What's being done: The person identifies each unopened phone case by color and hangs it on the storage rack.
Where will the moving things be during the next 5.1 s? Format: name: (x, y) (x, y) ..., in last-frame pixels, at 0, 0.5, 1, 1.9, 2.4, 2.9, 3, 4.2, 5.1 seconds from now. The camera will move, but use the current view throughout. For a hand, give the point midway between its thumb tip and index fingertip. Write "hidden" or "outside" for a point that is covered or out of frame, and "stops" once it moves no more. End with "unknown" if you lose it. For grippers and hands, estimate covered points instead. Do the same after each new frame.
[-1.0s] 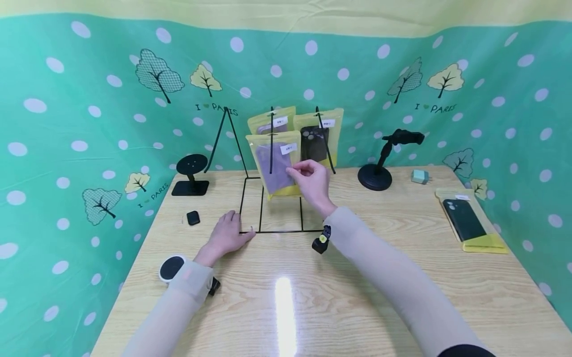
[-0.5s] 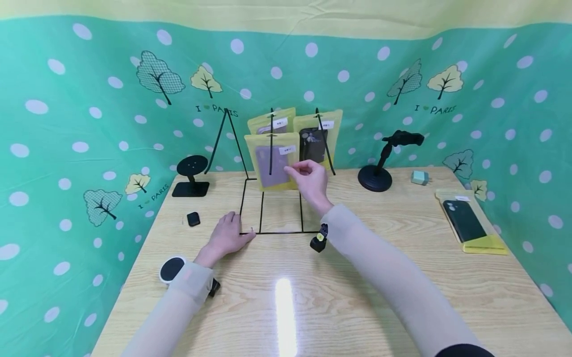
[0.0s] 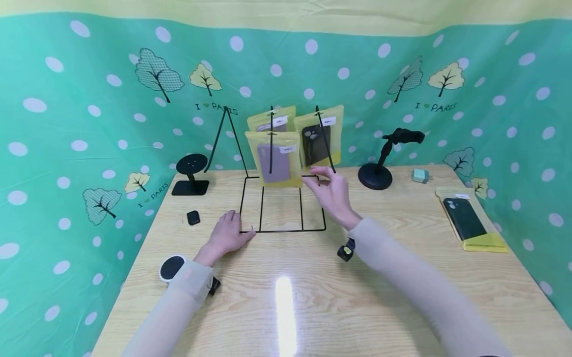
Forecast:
black phone case in yellow pouch: (466, 218) (466, 218) (466, 218) (464, 218) (463, 217) (453, 215) (451, 214) (394, 203) (353, 214)
right hand: (304, 176) (359, 190) (421, 199) unknown

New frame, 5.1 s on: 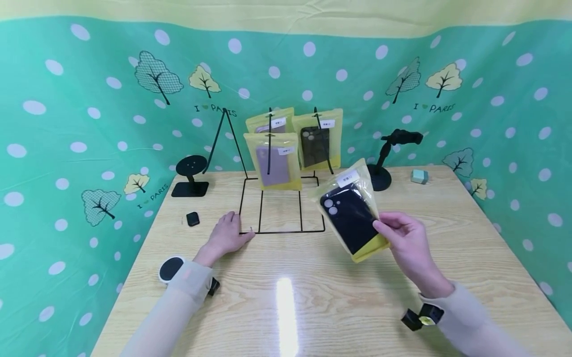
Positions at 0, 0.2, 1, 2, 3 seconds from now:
black phone case in yellow pouch: (349, 213) (345, 210) (340, 195) (320, 171) (319, 162)
right hand: (373, 221) (369, 219) (360, 203) (333, 180) (327, 169)

